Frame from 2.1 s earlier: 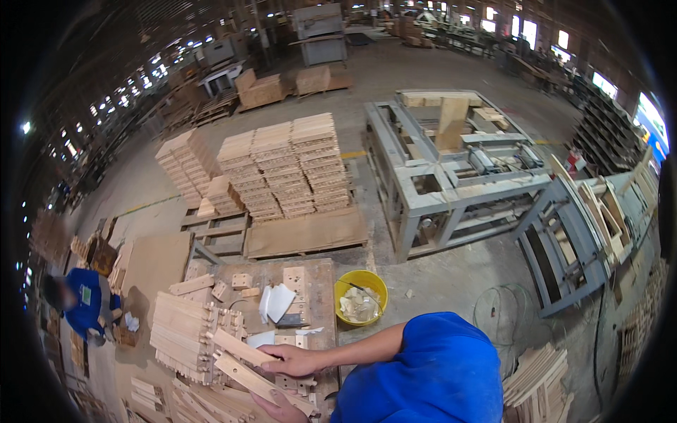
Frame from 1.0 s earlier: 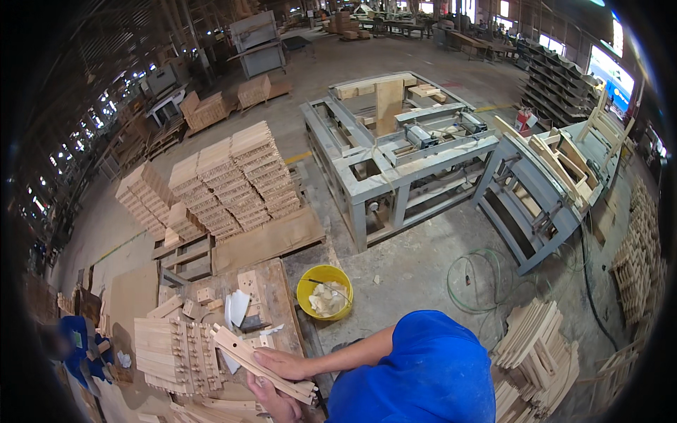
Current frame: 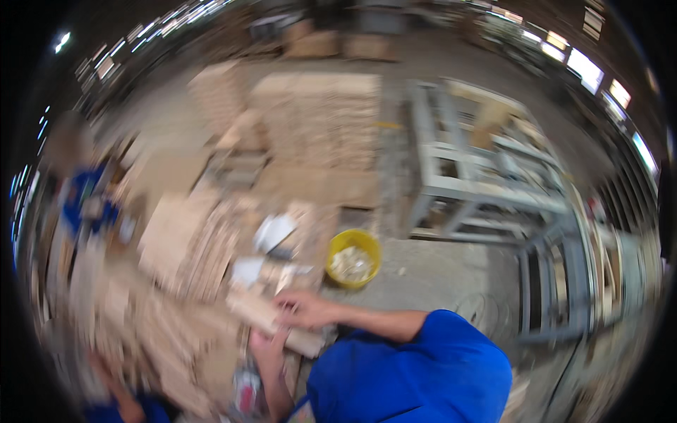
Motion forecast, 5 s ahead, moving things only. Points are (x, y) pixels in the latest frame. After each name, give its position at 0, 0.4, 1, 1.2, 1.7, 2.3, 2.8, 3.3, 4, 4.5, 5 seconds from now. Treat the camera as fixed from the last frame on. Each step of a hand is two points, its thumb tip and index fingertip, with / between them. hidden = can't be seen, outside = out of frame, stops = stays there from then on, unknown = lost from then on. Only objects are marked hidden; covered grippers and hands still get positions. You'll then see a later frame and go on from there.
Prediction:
bundle of wooden rails with dowels: (273, 321) (278, 322) (246, 333) (247, 327) (271, 308) (273, 307) (275, 301) (276, 301) (276, 302) (230, 310) (220, 285)
left hand: (285, 328)/(271, 314) (293, 329)/(279, 318) (255, 327)/(247, 328) (253, 319)/(251, 321) (259, 375)/(258, 373) outside outside outside outside (227, 401)/(225, 404) (236, 328)/(205, 318)
right hand: (278, 322)/(271, 307) (289, 326)/(278, 314) (260, 328)/(248, 318) (273, 319)/(246, 310) (283, 292)/(264, 294) (283, 297)/(267, 294) (284, 297)/(268, 293) (287, 293)/(269, 292) (287, 292)/(271, 293) (253, 298)/(229, 291) (230, 303)/(216, 305)

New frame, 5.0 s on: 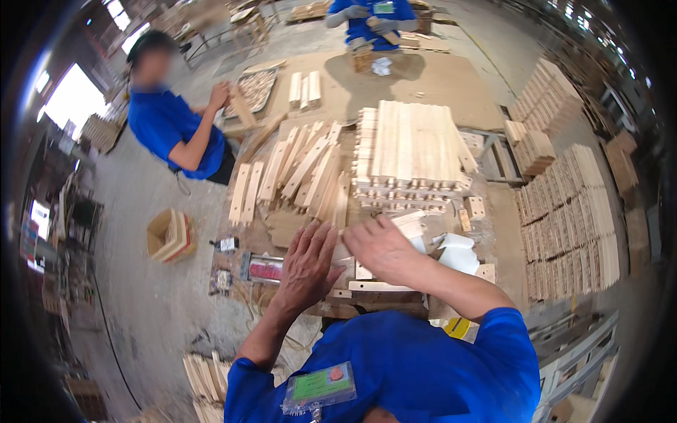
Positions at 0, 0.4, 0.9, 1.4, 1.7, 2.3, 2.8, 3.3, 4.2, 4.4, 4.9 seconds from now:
bundle of wooden rails with dowels: (381, 235) (361, 232) (344, 207) (337, 150) (358, 131) (367, 137) stops
bundle of wooden rails with dowels: hidden hidden hidden hidden hidden hidden hidden hidden (328, 174) (325, 177) (324, 225)
left hand: (338, 264)/(334, 230) (330, 256)/(325, 226) (336, 241)/(325, 215) (340, 172)/(333, 177) (363, 144)/(343, 145) (373, 151)/(352, 146) (375, 154)/(357, 152) (354, 144)/(348, 154) (330, 190)/(316, 174) (327, 195)/(314, 184) (326, 242)/(332, 233)
right hand: (364, 252)/(355, 236) (336, 254)/(333, 238) (333, 273)/(324, 259) (363, 280)/(360, 264) (379, 271)/(375, 255) (442, 198)/(445, 184) (452, 169)/(460, 160) (463, 176)/(469, 168) (408, 253)/(409, 245) (397, 257)/(398, 248) (333, 227)/(329, 228)

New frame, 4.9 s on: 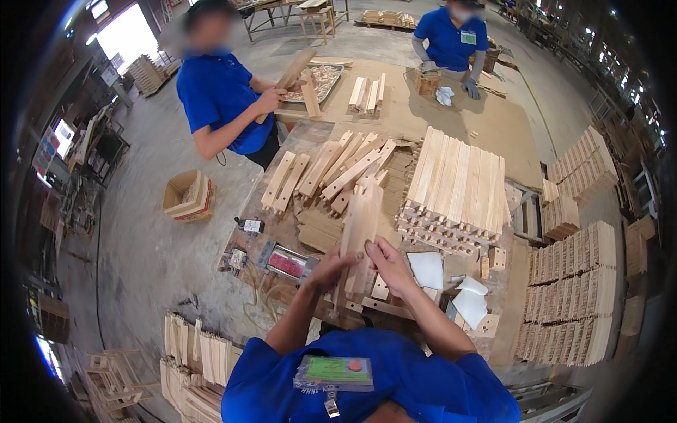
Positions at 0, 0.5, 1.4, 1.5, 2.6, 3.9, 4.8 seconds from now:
bundle of wooden rails with dowels: (360, 239) (357, 253) (373, 266) (374, 266) (383, 292) (393, 300) (394, 299)
left hand: (359, 256)/(364, 248) (360, 259)/(361, 255) (376, 266)/(386, 260) (377, 266)/(386, 259) (261, 265)/(257, 259) (221, 258)/(226, 264) (222, 259)/(225, 268)
right hand: (369, 244)/(363, 243) (366, 257)/(371, 248) (377, 282)/(385, 259) (378, 281)/(385, 258) (398, 306)/(396, 285) (408, 310)/(406, 289) (410, 307)/(408, 292)

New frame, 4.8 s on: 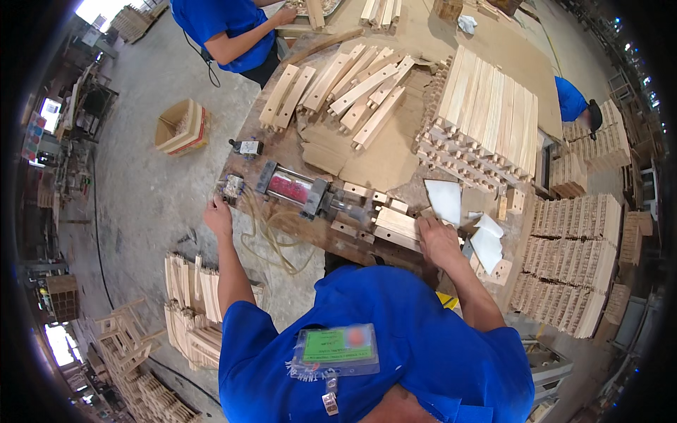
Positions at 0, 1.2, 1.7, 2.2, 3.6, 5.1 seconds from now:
bundle of wooden rails with dowels: (407, 231) (416, 188) (406, 187) (387, 217) (391, 223) (382, 227)
white foam sheet: (487, 247) (487, 247) (487, 247) (486, 232) (517, 213) (520, 218)
white foam sheet: (444, 200) (444, 200) (444, 200) (444, 200) (444, 200) (465, 203)
left hand: (216, 189)/(220, 199) (426, 199)/(418, 183) (417, 204)/(405, 172) (387, 226)/(400, 193) (395, 238)/(411, 207) (396, 241)/(408, 210)
right hand: (425, 241)/(423, 224) (417, 217)/(437, 187) (396, 228)/(412, 196) (470, 247)/(483, 231) (492, 223)/(501, 218) (484, 205)/(461, 200)

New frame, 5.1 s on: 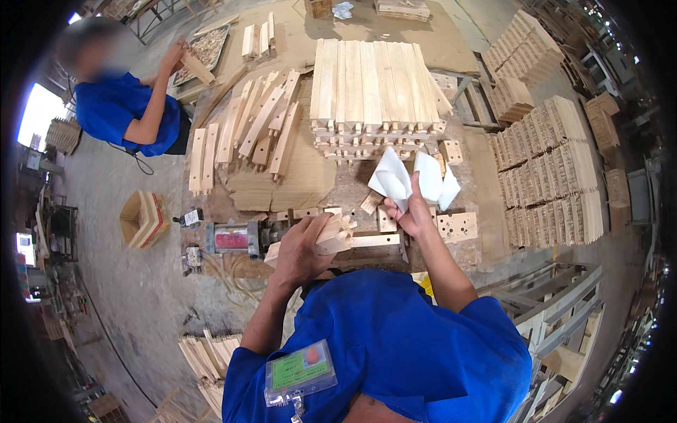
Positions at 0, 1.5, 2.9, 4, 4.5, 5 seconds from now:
bundle of wooden rails with dowels: (312, 241) (341, 253) (339, 251) (332, 245) (338, 241) (297, 209)
white foam sheet: (392, 180) (371, 205) (365, 236) (393, 193) (389, 195) (382, 196)
left hand: (332, 248)/(329, 215) (350, 269)/(358, 241) (342, 279)/(355, 258) (333, 264)/(349, 229) (333, 259)/(344, 215) (311, 213)/(308, 184)
right hand: (413, 173)/(391, 179) (366, 224)/(361, 208) (372, 239)/(358, 232) (399, 197)/(389, 188) (387, 200)/(388, 191) (380, 201)/(383, 193)

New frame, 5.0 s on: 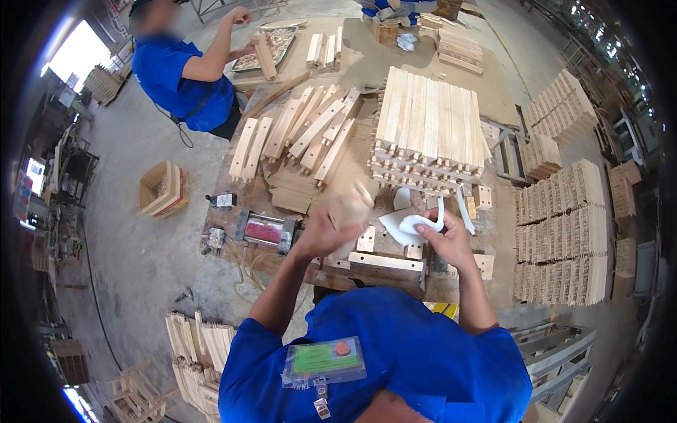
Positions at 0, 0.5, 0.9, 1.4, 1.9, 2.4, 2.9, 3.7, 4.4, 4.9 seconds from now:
bundle of wooden rails with dowels: (347, 217) (328, 195) (331, 193) (323, 201) (334, 201) (363, 180) (372, 165) (417, 111) (419, 79) (424, 78)
white foam sheet: (425, 222) (426, 216) (438, 221) (426, 219) (431, 216) (436, 213) (441, 210) stops
left hand: (360, 223)/(361, 197) (297, 170)/(307, 168) (299, 168)/(309, 167) (300, 162)/(321, 157) (305, 162)/(322, 153) (367, 164)/(359, 147) (393, 195)/(392, 183) (323, 162)/(340, 161) (277, 207)/(289, 201) (334, 174)/(324, 168)
right hand: (419, 227)/(422, 220) (427, 231)/(431, 220) (435, 228)/(441, 221) (425, 226)/(430, 215) (433, 224)/(440, 201) (386, 224)/(396, 184) (390, 225)/(405, 188) (444, 132)/(441, 109) (440, 97)/(440, 76) (438, 101)/(441, 68)

